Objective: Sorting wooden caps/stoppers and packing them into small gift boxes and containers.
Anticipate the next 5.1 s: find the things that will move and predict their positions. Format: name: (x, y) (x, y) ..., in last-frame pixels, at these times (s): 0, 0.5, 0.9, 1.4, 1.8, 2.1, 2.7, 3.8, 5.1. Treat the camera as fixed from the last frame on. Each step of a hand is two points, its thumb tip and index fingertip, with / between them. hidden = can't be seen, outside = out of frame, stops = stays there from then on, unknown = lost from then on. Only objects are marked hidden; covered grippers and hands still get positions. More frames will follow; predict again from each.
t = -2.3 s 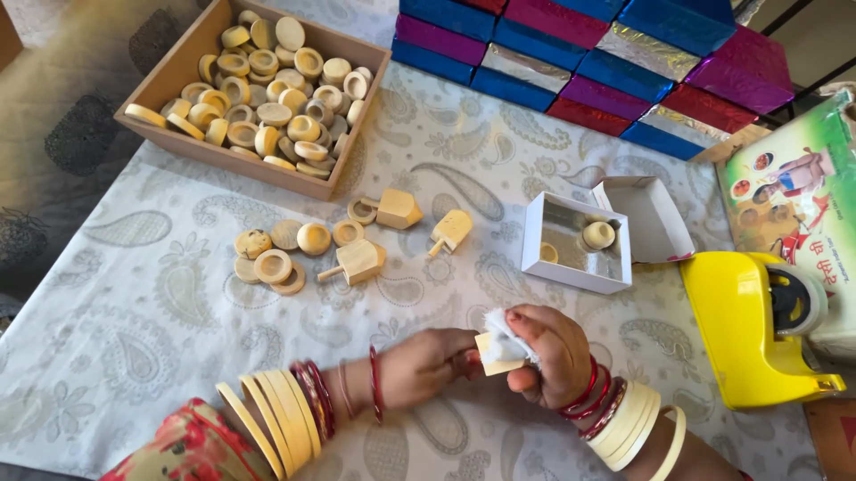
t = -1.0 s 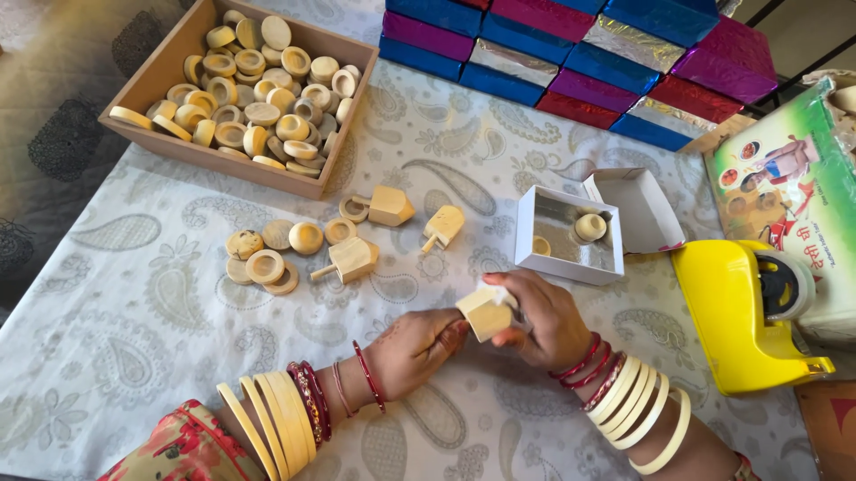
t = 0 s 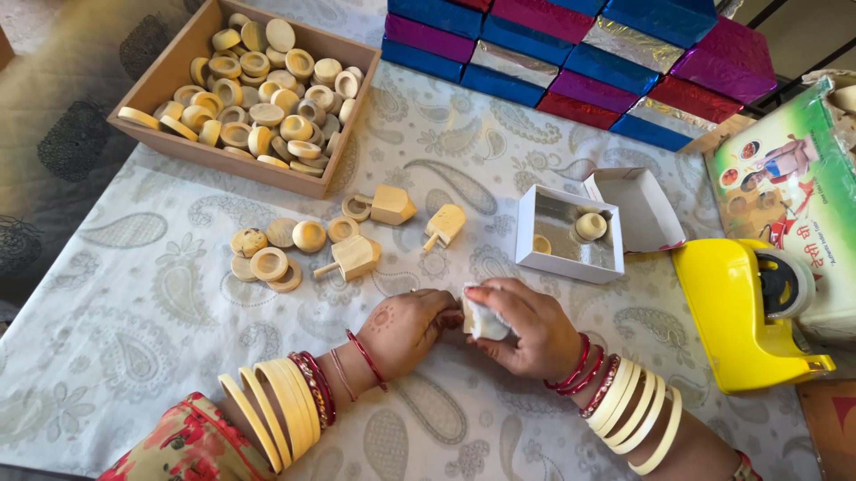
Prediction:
wooden spinning top: (475, 317) (487, 315) (477, 324) (485, 321) (475, 309) (480, 319) (474, 315) (563, 246) (595, 252)
small white cloth: (490, 321) (509, 292) (490, 336) (507, 290) (492, 327) (506, 297) (499, 328) (599, 256) (522, 299)
left hand: (446, 321)/(451, 315) (449, 324)/(453, 314) (456, 316)/(455, 314) (443, 333)/(455, 322) (454, 321)/(452, 313) (455, 333)/(455, 319) (458, 313)/(450, 317) (454, 319)/(451, 301) (435, 260)/(412, 229)
right hand: (466, 346)/(469, 296) (501, 302)/(471, 294) (471, 337)/(467, 295) (496, 289)/(467, 302) (476, 325)/(472, 284) (492, 299)/(465, 297) (488, 322)/(475, 292) (555, 266)/(571, 229) (506, 311)/(514, 273)

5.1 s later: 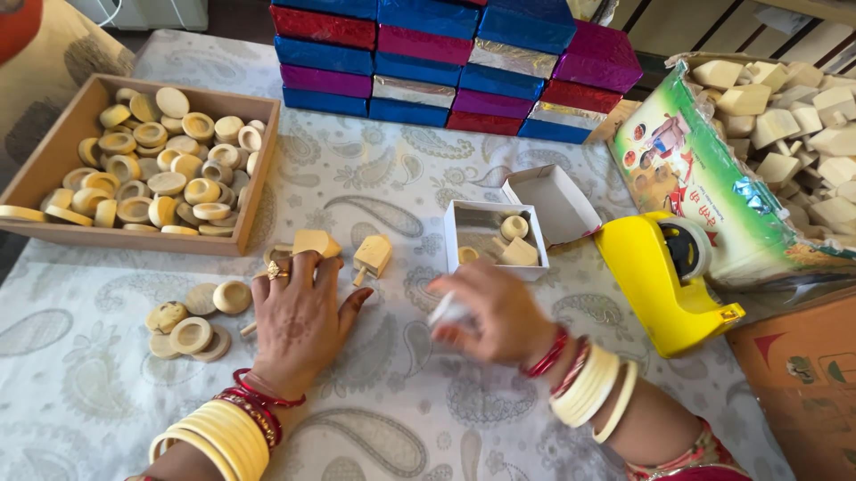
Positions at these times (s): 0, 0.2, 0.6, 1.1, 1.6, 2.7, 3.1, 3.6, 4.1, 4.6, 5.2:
small white cloth: (449, 311) (413, 348) (418, 303) (402, 322) (407, 338) (403, 306) (423, 302) (401, 326) (422, 304) (423, 308) (427, 317)
wooden spinning top: (372, 254) (372, 254) (371, 255) hidden hidden (405, 329) (415, 326) (404, 334) (410, 328) stops
left hand: (363, 290)/(335, 264) (355, 293)/(341, 282) (345, 289)/(350, 277) (387, 330)/(379, 318) (383, 347)/(389, 335) (379, 342)/(381, 329) (388, 341)/(381, 333) (380, 348)/(378, 342) (398, 361)/(380, 338) (375, 350)/(383, 333) (375, 344)/(383, 334)
right hand: (436, 327)/(439, 288) (424, 372)/(407, 331) (423, 315)/(426, 299) (413, 339)/(389, 301) (416, 346)/(384, 338) (421, 318)/(395, 293) (436, 306)/(413, 297) (418, 335)/(384, 305) (449, 302)/(437, 292) (444, 323)/(424, 324) (447, 329)/(441, 331)

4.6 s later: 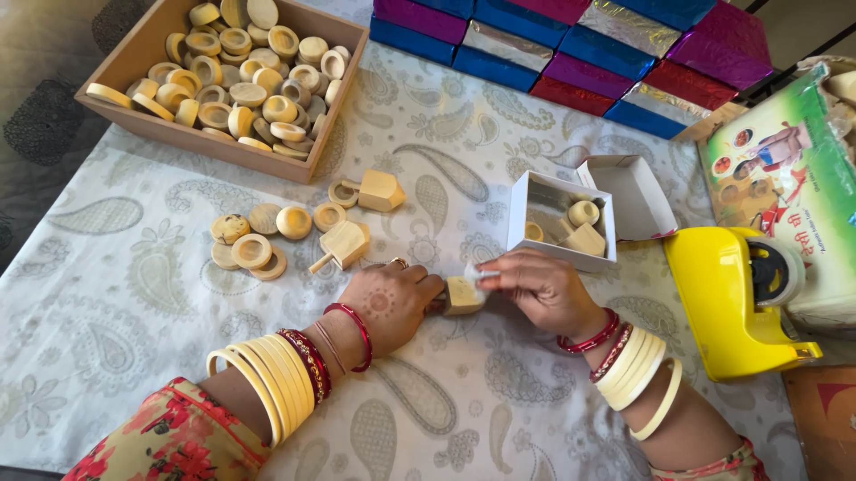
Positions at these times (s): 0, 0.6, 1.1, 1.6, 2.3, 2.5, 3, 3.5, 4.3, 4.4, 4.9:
small white cloth: (480, 277) (482, 287) (450, 300) (460, 288) (494, 265) (447, 289) (481, 293) (457, 286) (442, 310) (442, 306) (442, 299)
wooden spinning top: (461, 295) (460, 300) (445, 286) (451, 275) (449, 280) (439, 286) (445, 282) (443, 289) (455, 311) (456, 309) (451, 306)
left hand: (421, 309)/(431, 294) (423, 303)/(431, 295) (421, 299)/(423, 294) (430, 297)/(422, 283) (419, 284)/(415, 284) (413, 292)/(415, 289) (427, 279)/(412, 285) (451, 322)/(438, 277) (432, 329)/(440, 283) (435, 325)/(442, 275) (440, 333)/(441, 290)
right hand: (498, 296)/(479, 293) (499, 302)/(495, 303) (481, 323)/(466, 317) (495, 300)/(467, 303) (524, 278)/(504, 278) (487, 316)/(450, 311) (516, 298)/(489, 300) (463, 316)/(457, 269) (456, 337)/(455, 297) (458, 334)/(462, 300) (450, 324)/(457, 290)

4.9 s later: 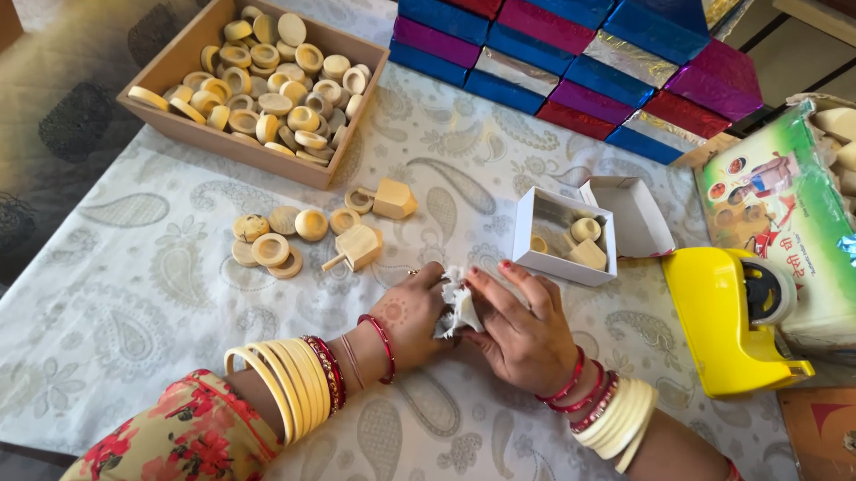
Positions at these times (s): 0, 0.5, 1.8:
small white cloth: (457, 305) (501, 307) (506, 304)
left hand: (453, 339)/(455, 298) (457, 325)/(456, 289) (456, 320)/(467, 273)
right hand: (466, 327)/(474, 294) (496, 325)/(491, 305) (500, 318)/(500, 288)

